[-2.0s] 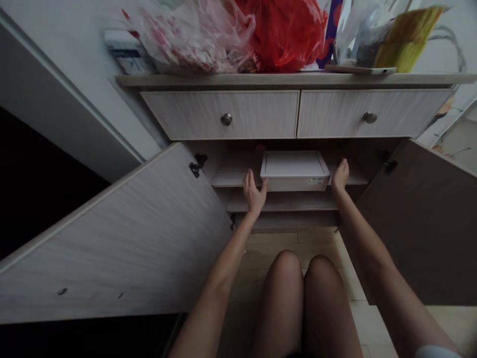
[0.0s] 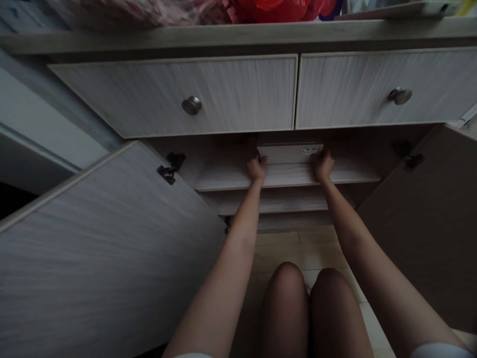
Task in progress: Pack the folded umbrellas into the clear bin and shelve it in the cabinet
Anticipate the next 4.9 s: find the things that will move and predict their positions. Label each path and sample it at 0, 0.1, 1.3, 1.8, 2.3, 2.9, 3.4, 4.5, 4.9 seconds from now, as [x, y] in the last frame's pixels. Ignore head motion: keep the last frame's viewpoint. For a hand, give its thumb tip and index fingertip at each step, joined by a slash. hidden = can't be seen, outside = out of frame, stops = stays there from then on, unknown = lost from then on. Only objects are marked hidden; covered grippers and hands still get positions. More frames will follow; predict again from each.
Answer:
white storage box shell: [290, 150] [290, 150] [300, 163] [300, 163] [300, 163] [300, 163] hidden hidden hidden
light wood cabinet door: [108, 268] [108, 268] [108, 268] [127, 271] [202, 243] [233, 205] [236, 198] [232, 193] [232, 196]
light wood cabinet door: [431, 229] [431, 229] [431, 229] [436, 230] [401, 216] [358, 198] [351, 190] [351, 188] [353, 192]

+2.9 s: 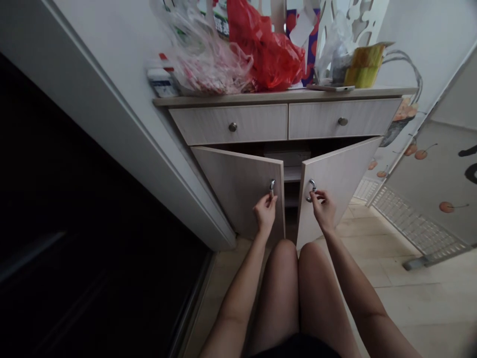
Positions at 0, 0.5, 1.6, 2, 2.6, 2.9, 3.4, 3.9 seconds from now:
light wood cabinet door: [335, 189] [330, 183] [328, 180] [328, 181] [329, 182] [329, 182] [328, 181] [332, 187]
left hand: [275, 196]/[274, 196] [282, 183]/[282, 185] [283, 173]/[283, 175] [281, 173]/[280, 170] [265, 185]/[265, 173] [267, 188]/[266, 175] [284, 170]/[282, 165] [278, 185]/[278, 180]
right hand: [313, 193]/[314, 194] [298, 175]/[299, 179] [293, 166]/[294, 169] [293, 166]/[297, 165] [314, 186]/[311, 167] [314, 186]/[310, 167] [291, 166]/[294, 166] [303, 182]/[303, 181]

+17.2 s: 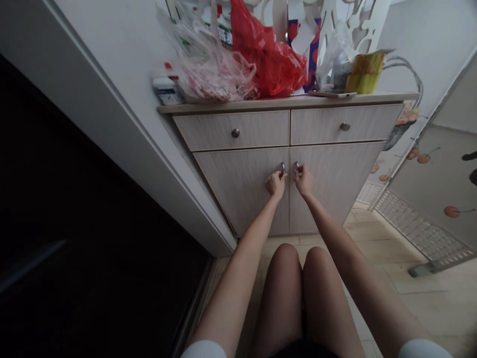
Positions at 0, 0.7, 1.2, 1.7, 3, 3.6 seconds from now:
light wood cabinet door: [247, 189] [247, 192] [247, 192] [247, 192] [247, 200] [239, 209]
light wood cabinet door: [331, 185] [333, 189] [333, 189] [333, 189] [339, 196] [351, 202]
left hand: [285, 174]/[283, 175] [278, 177]/[279, 183] [263, 179]/[271, 198] [267, 179]/[273, 197] [275, 199]/[279, 201] [248, 227]/[250, 226]
right hand: [296, 169]/[297, 170] [301, 169]/[304, 175] [320, 175]/[318, 195] [315, 175]/[314, 192] [312, 194]/[309, 193] [345, 216]/[340, 212]

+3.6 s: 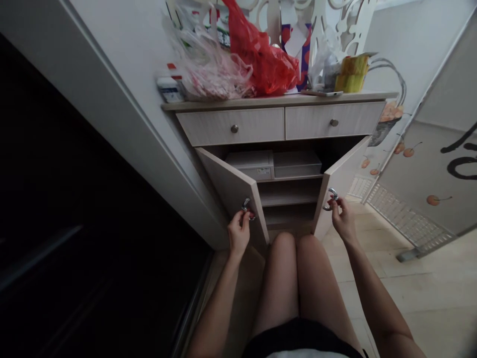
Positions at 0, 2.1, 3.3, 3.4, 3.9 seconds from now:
clear plastic bin: [297, 164] [297, 164] [298, 164] [300, 170] [298, 216]
light wood cabinet door: [238, 197] [172, 215] stops
light wood cabinet door: [339, 189] [394, 200] stops
left hand: [247, 212]/[249, 213] [207, 229]/[203, 225] [276, 172]/[278, 174] [275, 180]/[278, 181] [268, 232]/[272, 232]
right hand: [333, 201]/[330, 198] [423, 214]/[424, 206] [324, 170]/[322, 171] [327, 178]/[324, 180] [333, 227]/[325, 228]

